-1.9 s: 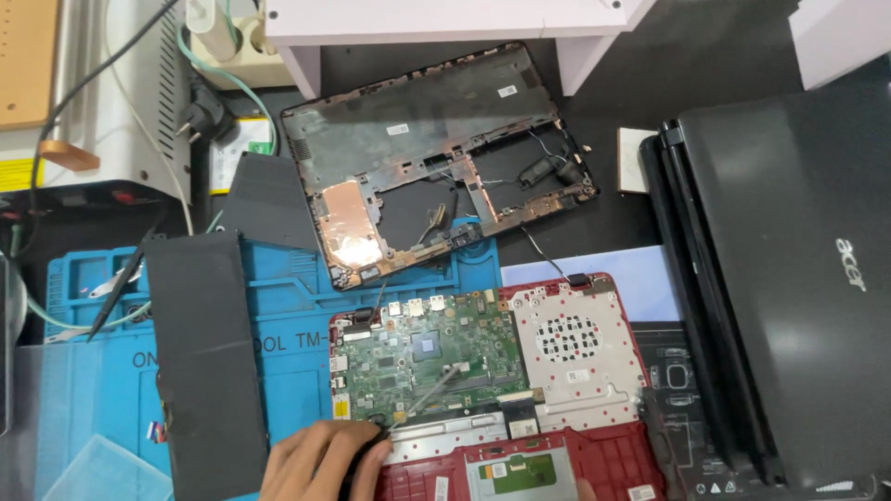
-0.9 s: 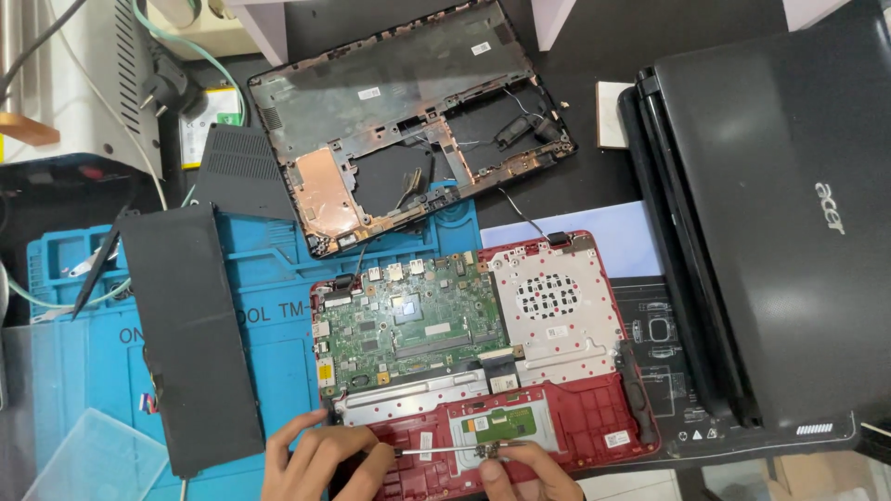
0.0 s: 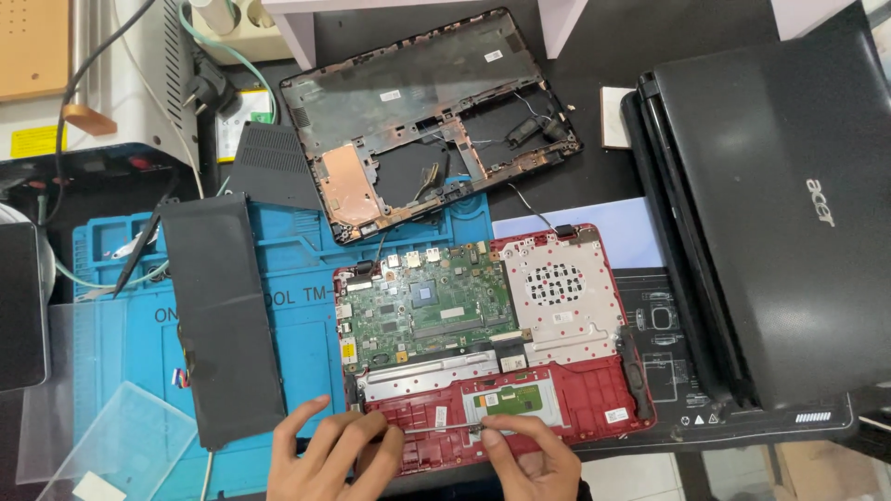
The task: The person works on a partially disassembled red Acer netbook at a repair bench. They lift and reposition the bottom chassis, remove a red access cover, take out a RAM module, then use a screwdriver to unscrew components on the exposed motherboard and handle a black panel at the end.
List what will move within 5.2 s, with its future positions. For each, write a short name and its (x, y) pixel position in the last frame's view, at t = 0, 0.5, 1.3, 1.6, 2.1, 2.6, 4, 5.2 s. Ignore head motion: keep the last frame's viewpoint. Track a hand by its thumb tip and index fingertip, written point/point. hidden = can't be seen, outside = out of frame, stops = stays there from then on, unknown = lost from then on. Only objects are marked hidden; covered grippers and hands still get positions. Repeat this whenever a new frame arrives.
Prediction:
black-handled screwdriver: (405, 431) (403, 433) (372, 452) (377, 457) (392, 456) (434, 440) (465, 406) (465, 397)
left hand: (388, 446)/(388, 434) (386, 447)/(389, 433) (351, 466)/(342, 444) (362, 473)/(355, 443) (368, 481)/(380, 450) (414, 457)/(392, 455) (451, 443)/(438, 417) (437, 432)/(424, 424)
right hand: (491, 434)/(492, 420) (489, 439)/(488, 422) (496, 435)/(496, 425) (493, 436)/(494, 425) (493, 438)/(493, 426) (489, 436)/(493, 406) (487, 428)/(497, 390) (486, 430)/(493, 398)

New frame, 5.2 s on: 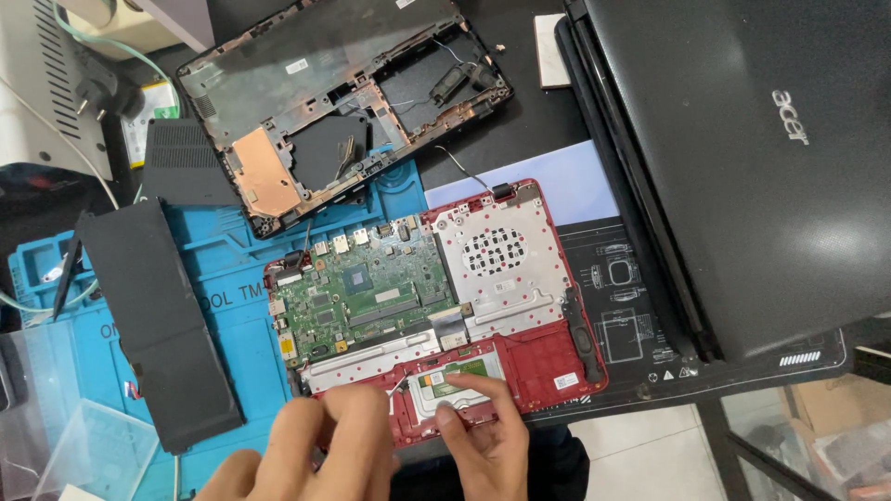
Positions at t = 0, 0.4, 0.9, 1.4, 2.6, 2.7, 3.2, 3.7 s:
black-handled screwdriver: (393, 391) (383, 395) (335, 436) (351, 443) stops
left hand: (364, 431)/(344, 426) (349, 434)/(333, 424) (277, 464)/(257, 446) (307, 458)/(295, 437) (310, 457)/(300, 436) (310, 456)/(301, 436) (310, 453)/(301, 438) (307, 453)/(295, 444)
right hand: (443, 414)/(451, 379) (439, 414)/(449, 379) (451, 414)/(448, 400) (453, 417)/(444, 407) (435, 446)/(447, 427) (435, 446)/(447, 428) (436, 442)/(454, 431) (439, 441)/(447, 423)

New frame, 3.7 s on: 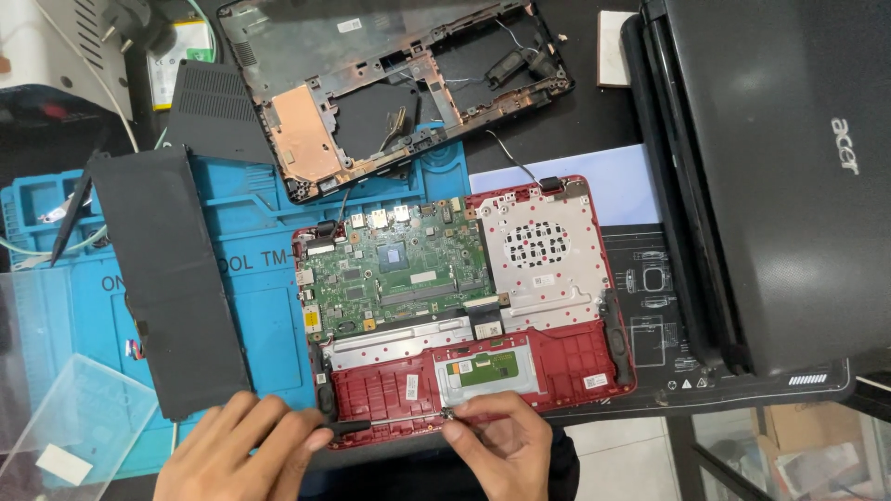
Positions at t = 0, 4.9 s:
black-handled screwdriver: (366, 424) (317, 450)
left hand: (320, 434)/(308, 423) (270, 473)/(261, 469)

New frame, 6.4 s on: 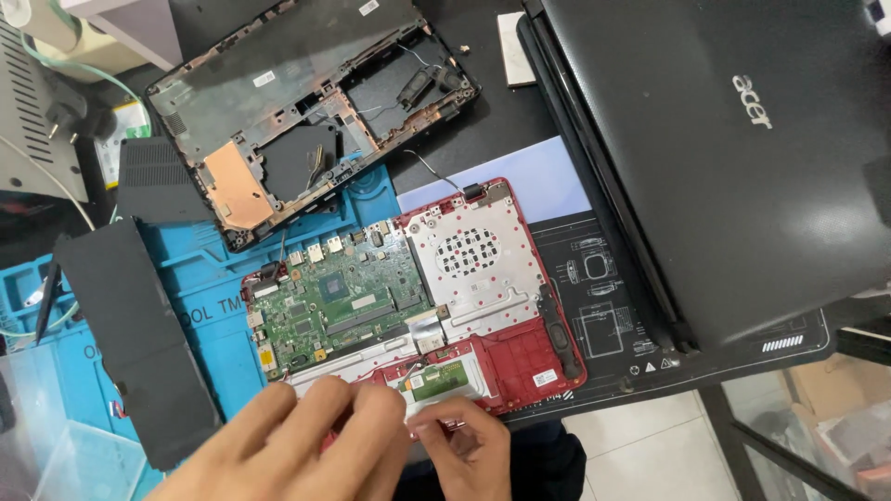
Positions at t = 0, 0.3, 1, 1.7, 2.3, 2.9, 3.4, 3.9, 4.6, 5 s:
black-handled screwdriver: (405, 381) (376, 403) (321, 444) (357, 416) (346, 430) (334, 444) (331, 447) (341, 446) (276, 398) (212, 303)
right hand: (419, 421)/(417, 415) (409, 423)/(418, 394) (407, 431)/(414, 421) (417, 419)/(444, 378) (421, 410)/(424, 392) (419, 419)/(421, 409) (422, 418)/(423, 404) (422, 416)/(423, 403) (424, 415)/(445, 364) (438, 409)/(451, 380)

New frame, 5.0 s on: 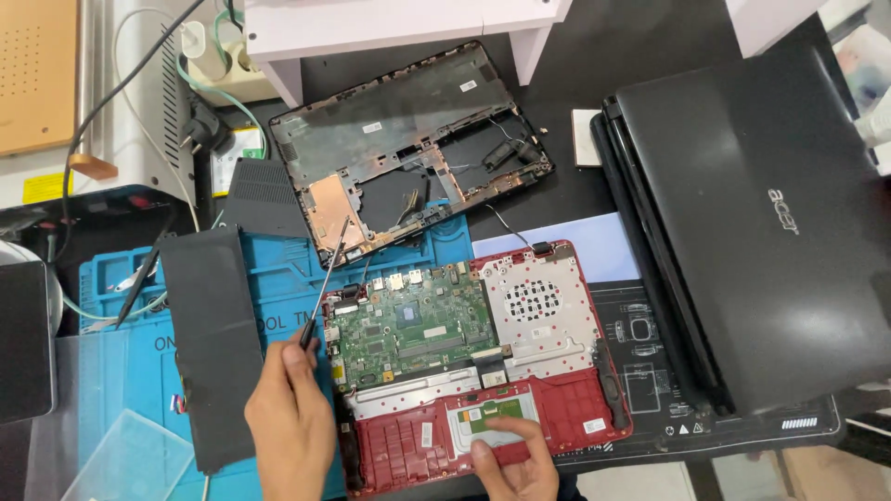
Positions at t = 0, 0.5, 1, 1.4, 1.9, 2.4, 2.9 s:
black-handled screwdriver: (315, 315) (283, 307) (224, 231) (262, 261) (300, 278) (344, 297) (394, 319)
red netbook body with exposed motherboard: (473, 359) (474, 362) (420, 277) (421, 287) (413, 280) stops
left hand: (294, 347)/(306, 338) (287, 334)/(319, 346) (226, 255)/(260, 279) (250, 277)/(256, 276) unknown
right hand: (479, 447)/(492, 421) (483, 445)/(501, 434) (433, 365)/(448, 344) (431, 363)/(457, 334) (426, 362)/(467, 318) (425, 363)/(445, 333) (424, 360)/(419, 348)

